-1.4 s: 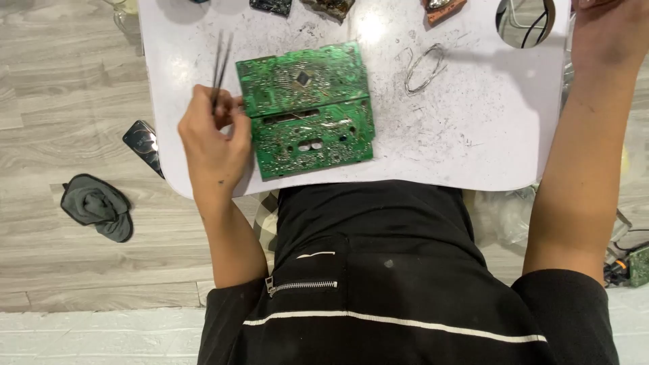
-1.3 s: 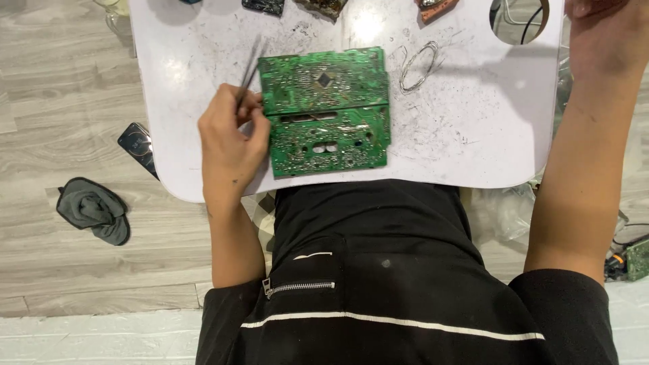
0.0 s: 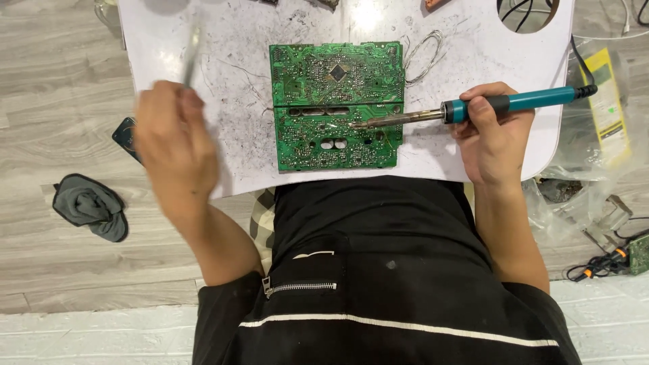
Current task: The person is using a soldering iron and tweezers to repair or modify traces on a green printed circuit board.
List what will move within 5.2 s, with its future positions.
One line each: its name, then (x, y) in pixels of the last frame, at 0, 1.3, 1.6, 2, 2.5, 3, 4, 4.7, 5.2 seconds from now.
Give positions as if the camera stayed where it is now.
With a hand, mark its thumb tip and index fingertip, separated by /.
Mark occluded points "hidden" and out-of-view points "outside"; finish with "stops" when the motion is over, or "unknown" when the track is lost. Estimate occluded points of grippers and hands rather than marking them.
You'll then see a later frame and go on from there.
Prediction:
metal tweezers: (190, 66) (299, 134) (305, 131) stops
teal soldering iron: (472, 107) (470, 107) (463, 106) (456, 106) stops
left hand: (184, 89)/(198, 100) (294, 140)/(297, 129) (297, 137)/(300, 127) (296, 136)/(302, 125) stops
right hand: (472, 100)/(470, 99) (471, 100)/(469, 94) (459, 105)/(463, 93) (452, 108)/(455, 93) stops

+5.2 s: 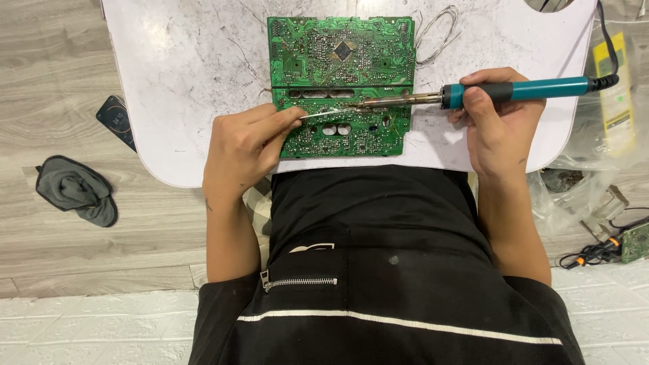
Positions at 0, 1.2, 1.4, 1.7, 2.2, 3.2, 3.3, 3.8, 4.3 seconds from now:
metal tweezers: (305, 118) (298, 121) (297, 120) (295, 121) (294, 120) (287, 115) (282, 112) (299, 113) (308, 108)
left hand: (294, 119)/(305, 112) (287, 125)/(293, 120) (286, 126)/(292, 119) (283, 128)/(292, 119) (279, 128)/(291, 119) (273, 121)/(287, 110) (268, 121)/(284, 106) (289, 114)/(292, 107) (296, 105)/(299, 99)
right hand: (467, 93)/(470, 80) (466, 94)/(471, 80) (467, 95)/(471, 80) (467, 94)/(471, 80) (468, 93)/(470, 81) (459, 82)/(458, 83) (460, 82)/(458, 83) (461, 79)/(461, 81) (464, 91)/(467, 78)

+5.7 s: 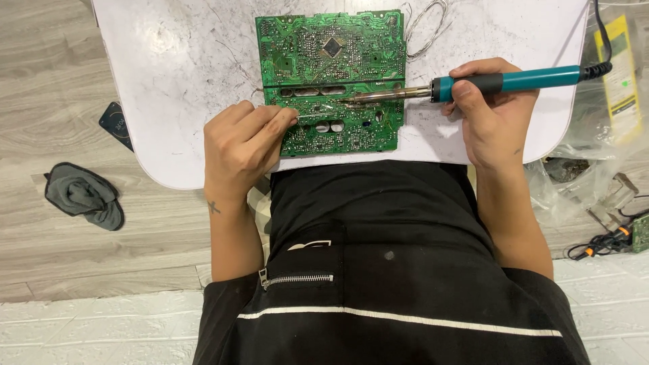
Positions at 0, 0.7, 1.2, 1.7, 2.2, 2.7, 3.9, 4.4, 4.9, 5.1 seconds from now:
left hand: (290, 107)/(294, 110) (287, 111)/(295, 115) (290, 116)/(300, 120) (289, 118)/(298, 119) (286, 119)/(298, 119) (289, 117)/(297, 120) (287, 120)/(299, 123) (285, 117)/(294, 117) (281, 115)/(288, 109) (282, 113)/(288, 109)
right hand: (455, 87)/(458, 74) (454, 91)/(459, 75) (459, 86)/(461, 74) (457, 86)/(460, 74) (458, 86)/(462, 73) (456, 90)/(461, 73) (448, 104)/(464, 79) stops

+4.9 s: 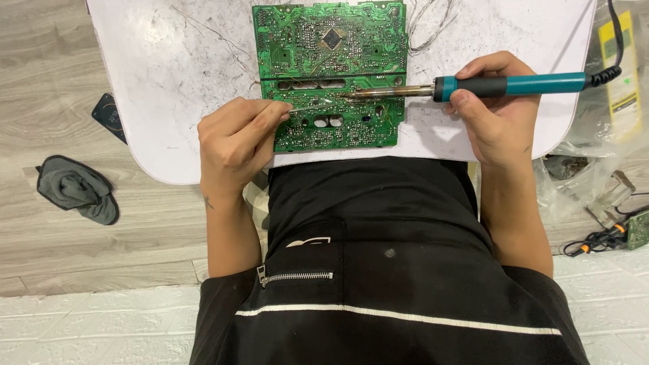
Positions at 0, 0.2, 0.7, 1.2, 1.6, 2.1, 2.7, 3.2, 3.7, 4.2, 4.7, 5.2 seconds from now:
metal tweezers: (295, 111) (295, 110) (295, 110) (294, 109) (292, 107) (291, 106) (290, 106) (290, 107) (285, 105) (251, 94) (160, 71) (91, 10)
thin strand of wire: (210, 30) (210, 30) (210, 30) (210, 30) (210, 30) (210, 30) (210, 30) (210, 30) (193, 33) (162, 50) (174, 44) hidden
left hand: (281, 109)/(288, 102) (281, 107)/(288, 102) (280, 106)/(288, 102) (280, 105)/(287, 101) (279, 105)/(287, 100) (277, 103)/(285, 99) (277, 104)/(285, 99) (276, 103)/(284, 100) (274, 103)/(280, 98) (242, 92)/(245, 85) (150, 74)/(153, 67) (81, 8)/(103, 9)
right hand: (453, 97)/(467, 74) (454, 97)/(468, 74) (453, 97)/(467, 74) (453, 98)/(466, 74) (451, 98)/(466, 75) (450, 101)/(466, 75) (452, 101)/(466, 75) (454, 100)/(468, 74) (465, 96)/(481, 71) (469, 92)/(484, 69) (466, 93)/(481, 69) (465, 95)/(479, 71)

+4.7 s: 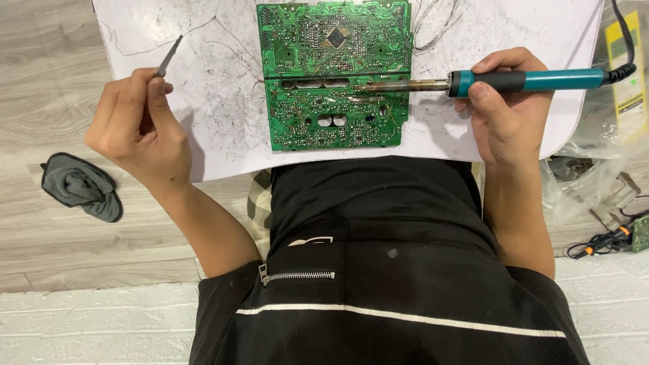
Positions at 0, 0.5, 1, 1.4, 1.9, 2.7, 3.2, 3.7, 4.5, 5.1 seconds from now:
metal tweezers: (163, 67) (94, 5) (161, 25) (153, 72) (154, 82) (129, 6) (212, 64) (232, 71) (233, 67) (238, 66)
teal soldering iron: (479, 82) (477, 84) (479, 83) (480, 83) (495, 79) (485, 80) (480, 76) (400, 42) (393, 46) (395, 47)
thin strand of wire: (176, 40) hidden hidden hidden (143, 56) (130, 56) (120, 56) stops
left hand: (153, 70)/(156, 63) (84, 2)/(106, 4) (149, 32)/(154, 24) (140, 81)/(142, 75) (140, 92)/(144, 83) (108, 1)/(106, 4) (209, 65)/(204, 58) (231, 73)/(227, 72) (232, 71)/(224, 74) (237, 72)/(230, 70)
right hand: (472, 91)/(487, 67) (471, 93)/(485, 69) (472, 92)/(485, 68) (475, 89)/(488, 68) (498, 80)/(505, 61) (487, 83)/(494, 64) (480, 77)/(486, 57) (383, 56)/(388, 27) (374, 63)/(380, 37) (377, 66)/(380, 35)

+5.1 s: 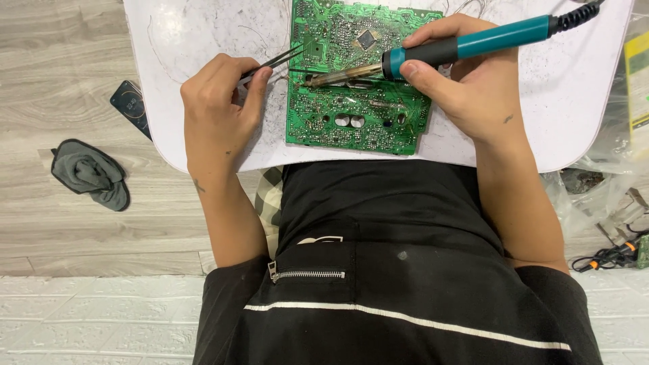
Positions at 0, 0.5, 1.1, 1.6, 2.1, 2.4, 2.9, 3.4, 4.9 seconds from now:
teal soldering iron: (426, 55) (424, 52) (422, 51) (426, 50) (424, 52) (424, 53) (422, 62) stops
right hand: (406, 72)/(412, 42) (400, 65)/(413, 43) (399, 65)/(413, 43) (403, 64)/(415, 42) (402, 65)/(413, 42) (402, 66)/(412, 43) (402, 74)/(410, 49) (402, 86)/(408, 57) (401, 83)/(406, 55)

